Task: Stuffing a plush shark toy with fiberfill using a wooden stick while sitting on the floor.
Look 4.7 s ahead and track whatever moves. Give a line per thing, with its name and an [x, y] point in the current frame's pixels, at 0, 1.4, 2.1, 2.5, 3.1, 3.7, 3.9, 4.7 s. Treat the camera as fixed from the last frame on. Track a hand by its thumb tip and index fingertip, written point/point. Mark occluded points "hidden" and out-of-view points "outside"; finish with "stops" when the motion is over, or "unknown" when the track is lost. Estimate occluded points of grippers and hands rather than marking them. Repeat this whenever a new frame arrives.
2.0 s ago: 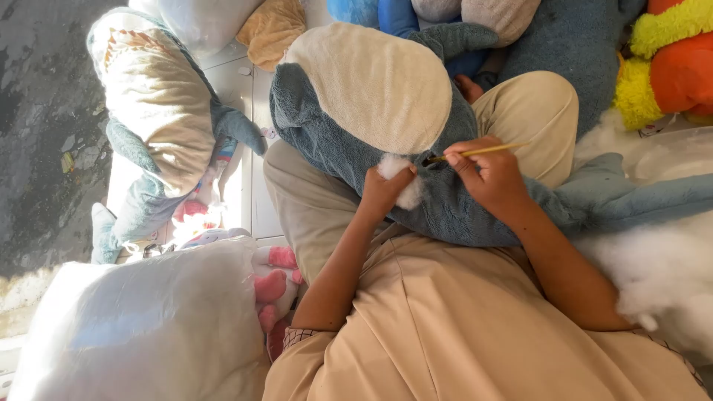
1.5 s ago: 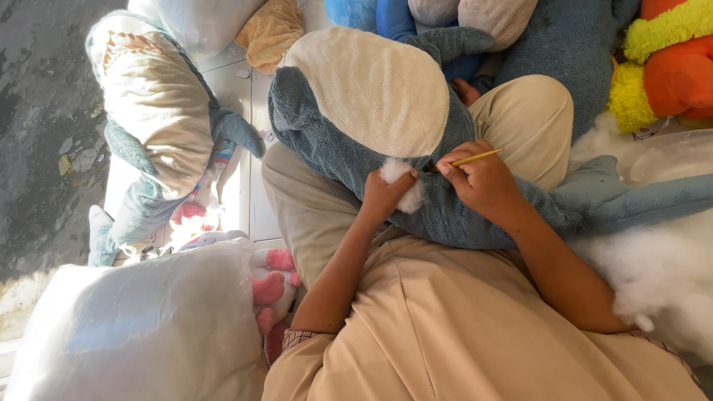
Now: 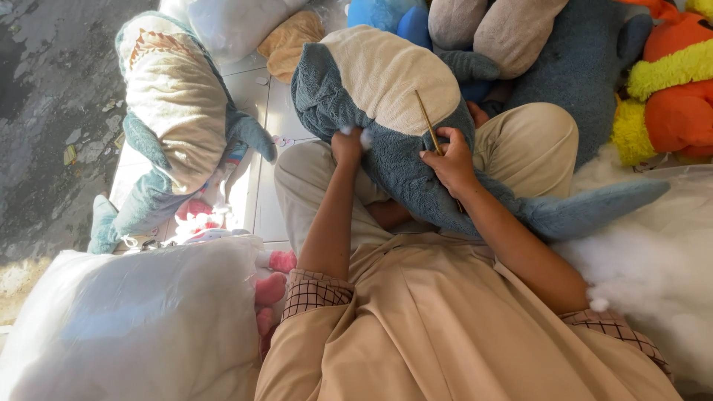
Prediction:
blue and cream plush shark: [414, 154] [423, 155] [424, 158] [424, 160] [423, 161] stops
thin wooden stick: [437, 146] [451, 128] [433, 147] [441, 144] [425, 162] [508, 131] [470, 148] [462, 163]
wad of white fiberfill: [354, 136] [407, 166] [425, 193] [417, 169] [401, 169] [392, 172] stops
left hand: [358, 129]/[350, 137] [418, 162]/[415, 161] [431, 192]/[433, 179] [428, 173]/[407, 172] [409, 170]/[401, 172] [408, 168]/[401, 179] stops
right hand: [423, 152]/[438, 131] [442, 146]/[439, 147] [429, 160]/[426, 152] [441, 166]/[443, 161] [435, 179]/[430, 144] [485, 135]/[465, 138] [445, 149]/[440, 151] [436, 161]/[433, 160]

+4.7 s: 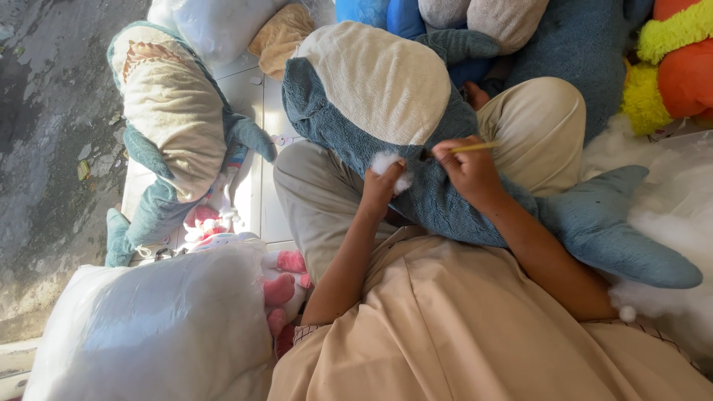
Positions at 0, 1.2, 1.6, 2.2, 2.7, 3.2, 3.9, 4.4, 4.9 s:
thin wooden stick: [463, 149] [483, 154] [410, 169] [445, 124] [419, 154] [490, 119] [471, 146] [454, 153] [463, 144]
left hand: [406, 158]/[402, 176] [406, 159]/[402, 178] [407, 161]/[404, 175] [407, 159]/[404, 178] [406, 160]/[403, 180] [407, 163]/[402, 182] [410, 163]/[404, 182] [414, 173]/[409, 177] [412, 168]/[407, 179]
right hand: [436, 150]/[433, 148] [505, 125]/[487, 143] [411, 185]/[415, 177] [436, 146]/[435, 147] [435, 166]/[426, 133] [462, 131]/[444, 135] [439, 145]/[436, 150] [429, 160]/[429, 166] [438, 146]/[437, 149]

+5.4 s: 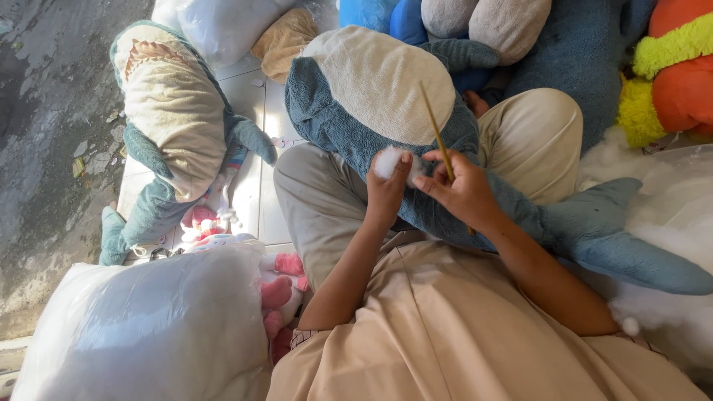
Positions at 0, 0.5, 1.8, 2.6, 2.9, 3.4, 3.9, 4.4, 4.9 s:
thin wooden stick: [441, 145] [472, 131] [505, 123] [475, 147] [484, 159] [457, 165] [475, 157] [483, 173] [444, 126]
wad of white fiberfill: [393, 164] [395, 169] [385, 178] [419, 165] [396, 160] stops
left hand: [406, 151]/[406, 164] [416, 166]/[403, 162] [400, 169]/[394, 171] [431, 173]/[410, 163] [410, 163]/[402, 169] [413, 162]/[404, 172] [412, 165]/[403, 171] [411, 148]/[408, 159] [413, 152]/[407, 158]
right hand: [419, 179]/[428, 158] [457, 137]/[455, 142] [470, 131]/[463, 138] [453, 144]/[440, 149] [465, 151]/[461, 145] [429, 163]/[432, 165] [453, 153]/[450, 159] [487, 140]/[476, 149] [441, 146]/[438, 148]

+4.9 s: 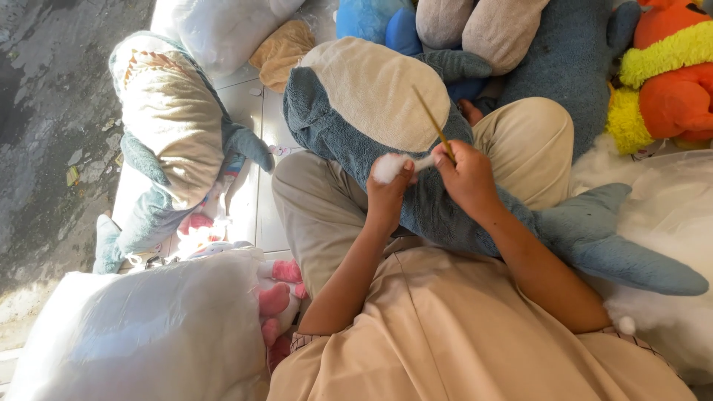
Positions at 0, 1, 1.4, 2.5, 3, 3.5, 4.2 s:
thin wooden stick: [440, 134] [416, 157] [419, 157] [464, 149] [456, 158] [445, 157] [447, 156]
left hand: [410, 159]/[404, 165] [409, 171]/[402, 184] [409, 171]/[403, 184] [407, 174]/[400, 188] [409, 178]/[403, 185] [409, 175]/[401, 192] [409, 184]/[402, 192]
right hand: [437, 153]/[435, 155] [437, 173]/[424, 145] [442, 174]/[427, 147] [437, 148]/[436, 150] [433, 161]/[440, 158] [423, 167]/[425, 165] [430, 164]/[430, 163]

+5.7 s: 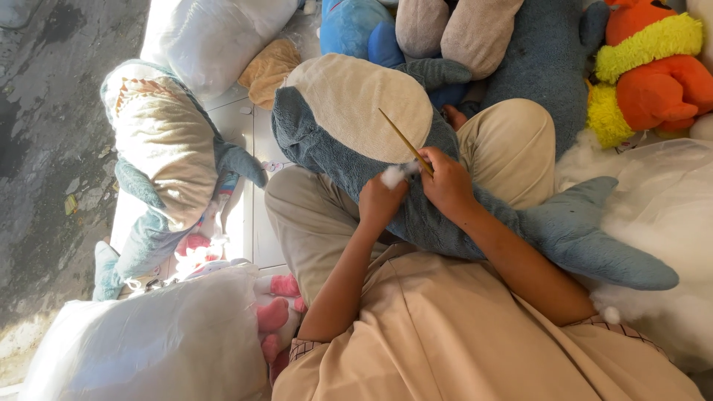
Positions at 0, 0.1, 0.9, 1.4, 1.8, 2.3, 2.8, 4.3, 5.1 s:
thin wooden stick: [414, 151] [408, 152] [403, 155] [406, 156] [447, 131] [438, 154] [467, 154] [435, 159] [393, 172]
wad of white fiberfill: [392, 176] [386, 176] [383, 176] [379, 179] [375, 178] [375, 182] stops
left hand: [407, 183]/[394, 183] [401, 181]/[392, 186] [399, 177]/[393, 191] [396, 178]/[390, 194] [394, 174]/[388, 191] [400, 183]/[393, 196] [403, 179]/[395, 193] [398, 182]/[391, 197] [389, 173]/[399, 191]
right hand: [420, 167]/[418, 153] [418, 167]/[415, 161] [413, 170]/[417, 178] [408, 170]/[413, 180] [440, 140]/[426, 145] [414, 154]/[414, 162] [441, 150]/[430, 166] [404, 171]/[411, 175] [401, 183]/[400, 178]

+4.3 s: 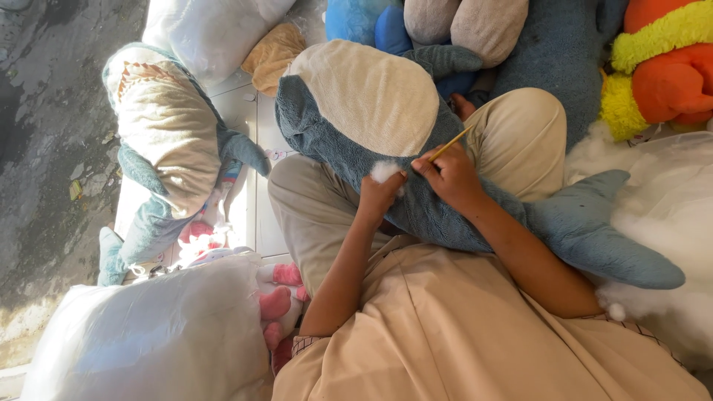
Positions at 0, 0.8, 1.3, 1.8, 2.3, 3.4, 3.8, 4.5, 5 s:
thin wooden stick: [443, 148] [399, 160] [430, 116] [418, 144] [409, 153] [462, 134] [473, 133] [450, 145] [437, 158]
left hand: [403, 171]/[396, 186] [395, 161]/[404, 180] [411, 167]/[394, 161] [401, 171]/[397, 181] [401, 168]/[397, 182] [402, 168]/[395, 189] [402, 167]/[397, 185] [399, 168]/[394, 189] [388, 161]/[410, 187]
right hand: [411, 159]/[418, 164] [407, 172]/[407, 167] [442, 138]/[439, 133] [423, 160]/[421, 155] [421, 169]/[413, 143] [432, 142]/[426, 150] [445, 134]/[437, 143] [429, 148]/[434, 152] [432, 168]/[428, 158]

